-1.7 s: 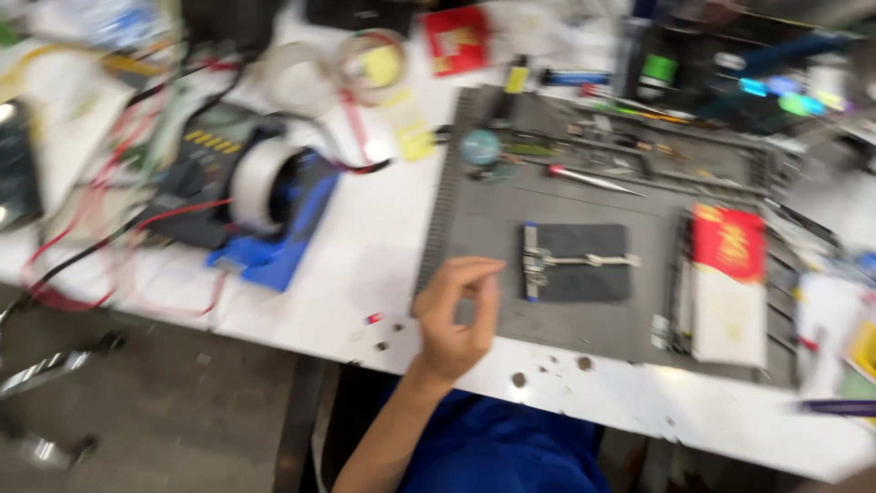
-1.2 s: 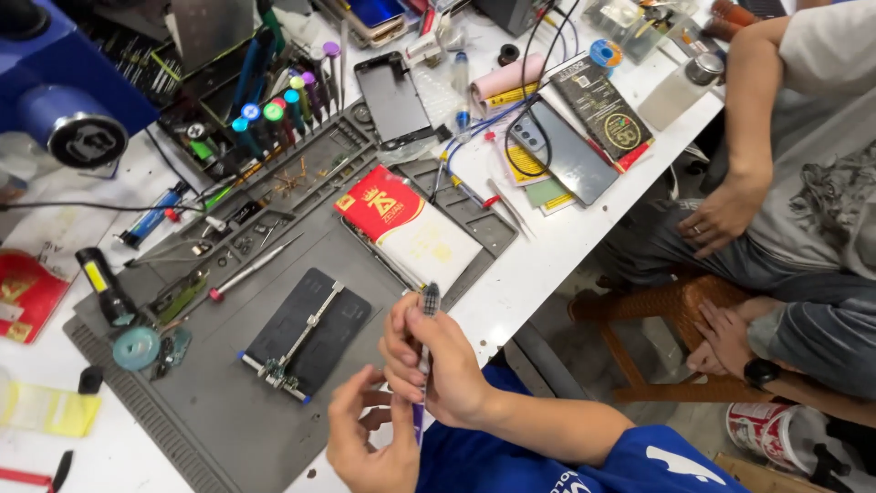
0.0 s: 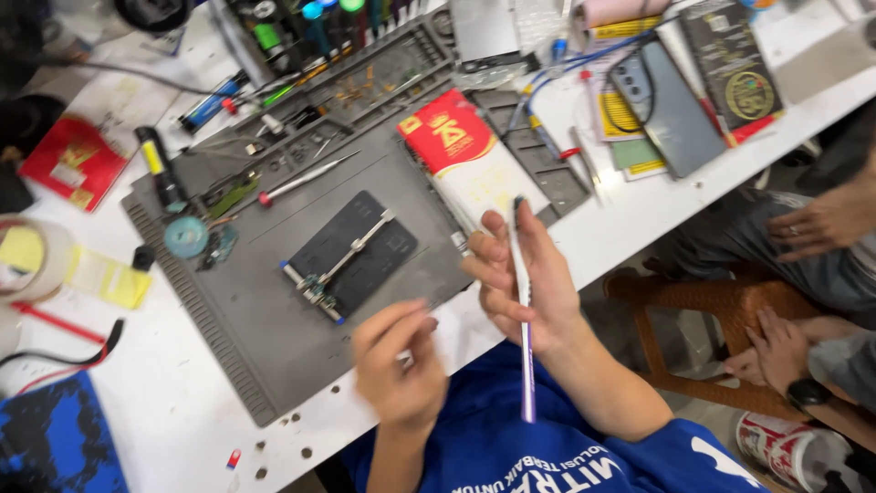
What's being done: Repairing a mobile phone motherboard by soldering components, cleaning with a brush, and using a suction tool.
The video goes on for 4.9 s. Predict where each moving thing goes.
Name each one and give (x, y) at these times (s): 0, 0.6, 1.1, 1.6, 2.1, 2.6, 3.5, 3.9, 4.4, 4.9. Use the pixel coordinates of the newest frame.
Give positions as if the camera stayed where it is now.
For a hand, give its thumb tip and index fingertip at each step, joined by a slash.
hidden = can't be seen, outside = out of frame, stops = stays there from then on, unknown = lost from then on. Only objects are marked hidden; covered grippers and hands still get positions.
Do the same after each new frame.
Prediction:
purple and white toothbrush: (526, 307) hidden hidden hidden (128, 291) (113, 310) (85, 298) (80, 316) (171, 301) (198, 327)
solvent pump bottle with metal flip lid: (835, 55) (835, 55) (266, 266) (86, 424) (57, 444) (43, 455) (17, 481) (31, 478) (63, 430) (63, 436)
right hand: (523, 206)/(504, 222) (789, 27)/(834, 11) (424, 260)/(391, 174) (125, 439)/(32, 392) (117, 387)/(100, 380) (91, 407)/(106, 382) (90, 403)/(100, 374) (80, 393)/(54, 400) (183, 324)/(80, 316) (202, 338)/(108, 339)

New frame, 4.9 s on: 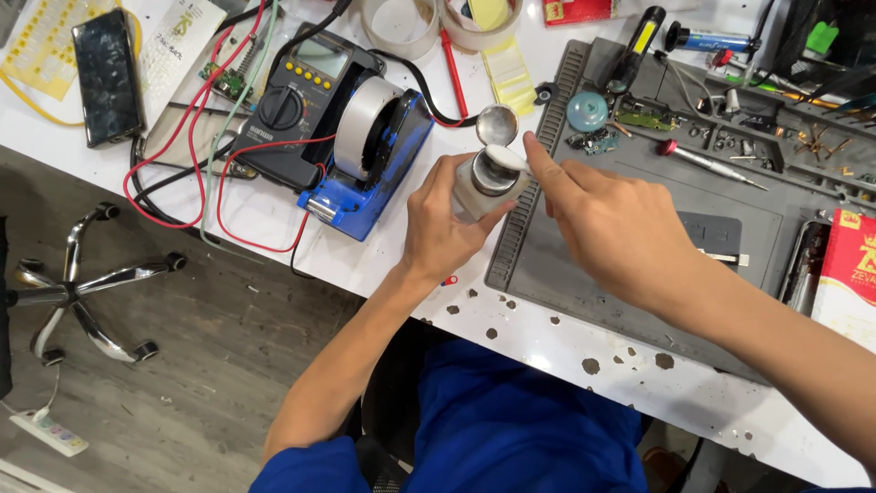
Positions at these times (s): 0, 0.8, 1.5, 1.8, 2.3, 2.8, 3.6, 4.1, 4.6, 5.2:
purple and white toothbrush: (582, 200) (728, 285) (709, 339) (728, 329) (729, 330) (695, 319) (694, 313) (730, 296) (722, 296) (729, 274)
solvent pump bottle with metal flip lid: (489, 182) (478, 178) (481, 176) (481, 177) (481, 176) (475, 178) stops
left hand: (513, 202)/(476, 159) (516, 236)/(443, 139) (521, 241)/(436, 135) (522, 243)/(436, 133) (522, 246)/(435, 133) (517, 250)/(433, 136) (516, 249)/(435, 135) (514, 256)/(428, 140) stops
right hand: (562, 205)/(530, 143) (701, 268)/(713, 235) (673, 315)/(674, 292) (689, 306)/(686, 289) (684, 305)/(689, 288) (666, 300)/(675, 287) (663, 301)/(671, 282) (692, 277)/(694, 260) (690, 272)/(688, 260) (678, 263)/(681, 254)

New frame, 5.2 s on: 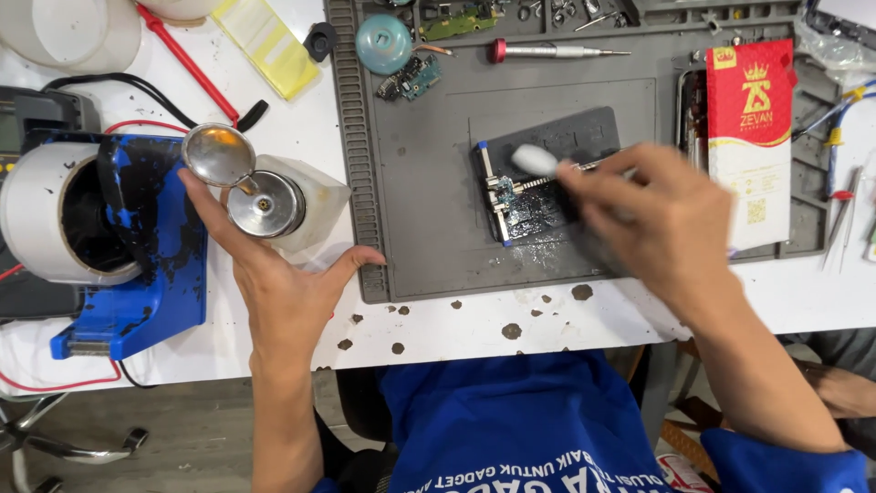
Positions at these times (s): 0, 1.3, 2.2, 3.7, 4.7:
purple and white toothbrush: (616, 194) (610, 206) (628, 168) (650, 250) (635, 173)
right hand: (562, 199)/(560, 190) (574, 179)/(534, 184) (597, 151)/(553, 179) (636, 252)/(575, 226) (615, 162)/(555, 159)

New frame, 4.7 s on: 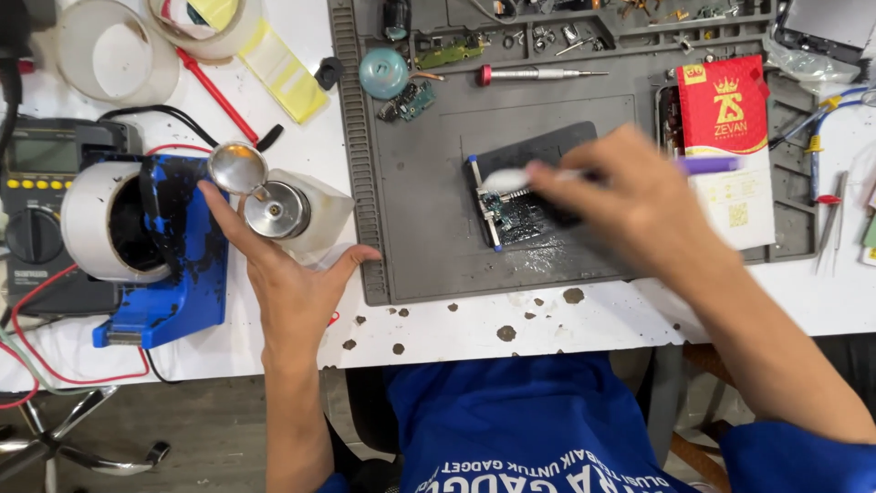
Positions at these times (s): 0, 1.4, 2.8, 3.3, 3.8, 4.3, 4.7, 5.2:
purple and white toothbrush: (613, 173) (618, 165) (614, 231) outside hidden hidden hidden hidden
solvent pump bottle with metal flip lid: (294, 214) (294, 215) (300, 215) (261, 210) (302, 194) (292, 203) stops
left hand: (378, 249)/(210, 196) (371, 240)/(202, 191) (376, 243)/(203, 192) (339, 233)/(311, 234) (369, 237)/(214, 175) (367, 268)/(367, 261) (480, 209)/(470, 174) (512, 225)/(480, 171)
right hand: (597, 164)/(537, 162) (556, 172)/(531, 163) (600, 224)/(554, 219) outside unknown

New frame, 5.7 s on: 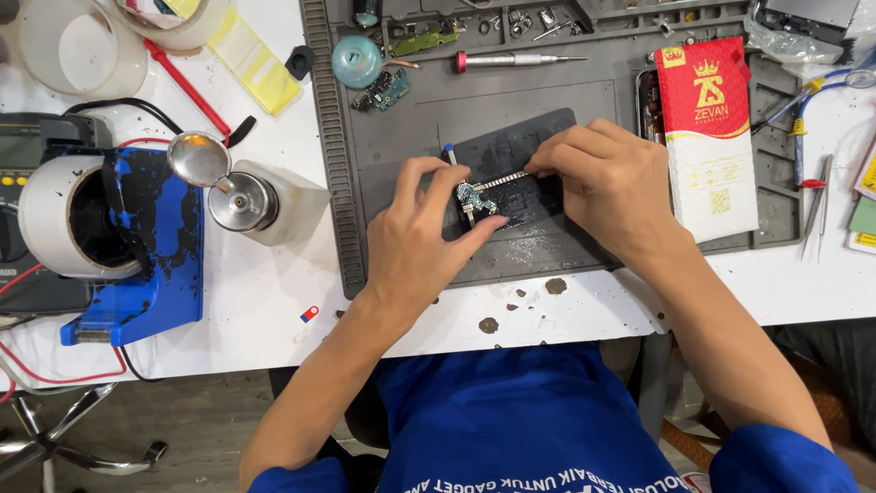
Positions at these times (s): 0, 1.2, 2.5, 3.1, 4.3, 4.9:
small green phone circuit board: (475, 200) (475, 198) (485, 203) (490, 201) (497, 210) (475, 196)
left hand: (497, 218)/(461, 177) (497, 202)/(452, 184) (497, 212)/(479, 192) (507, 203)/(471, 190) (469, 193)/(499, 213) (466, 221)/(459, 169)
right hand: (555, 151)/(538, 170) (483, 190)/(478, 180) (496, 194)/(500, 201) (656, 101)/(707, 47) (507, 227)/(514, 195) (475, 210)/(493, 191)

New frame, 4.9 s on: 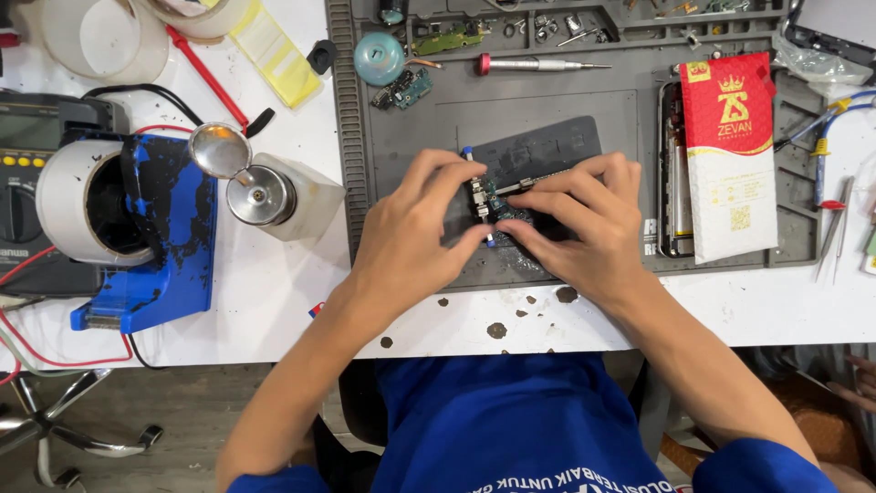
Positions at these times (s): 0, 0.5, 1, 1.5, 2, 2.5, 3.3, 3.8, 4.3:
left hand: (485, 226)/(480, 174) (500, 218)/(478, 183) (504, 232)/(476, 182) (506, 231)/(483, 167) (505, 225)/(492, 173) (507, 225)/(490, 176) (505, 220)/(491, 171) stops
right hand: (494, 217)/(514, 198) (494, 217)/(513, 196) (495, 222)/(516, 208) (493, 211)/(516, 202) (571, 173)/(559, 179) (569, 178)/(555, 183) (549, 190)/(544, 178) stops

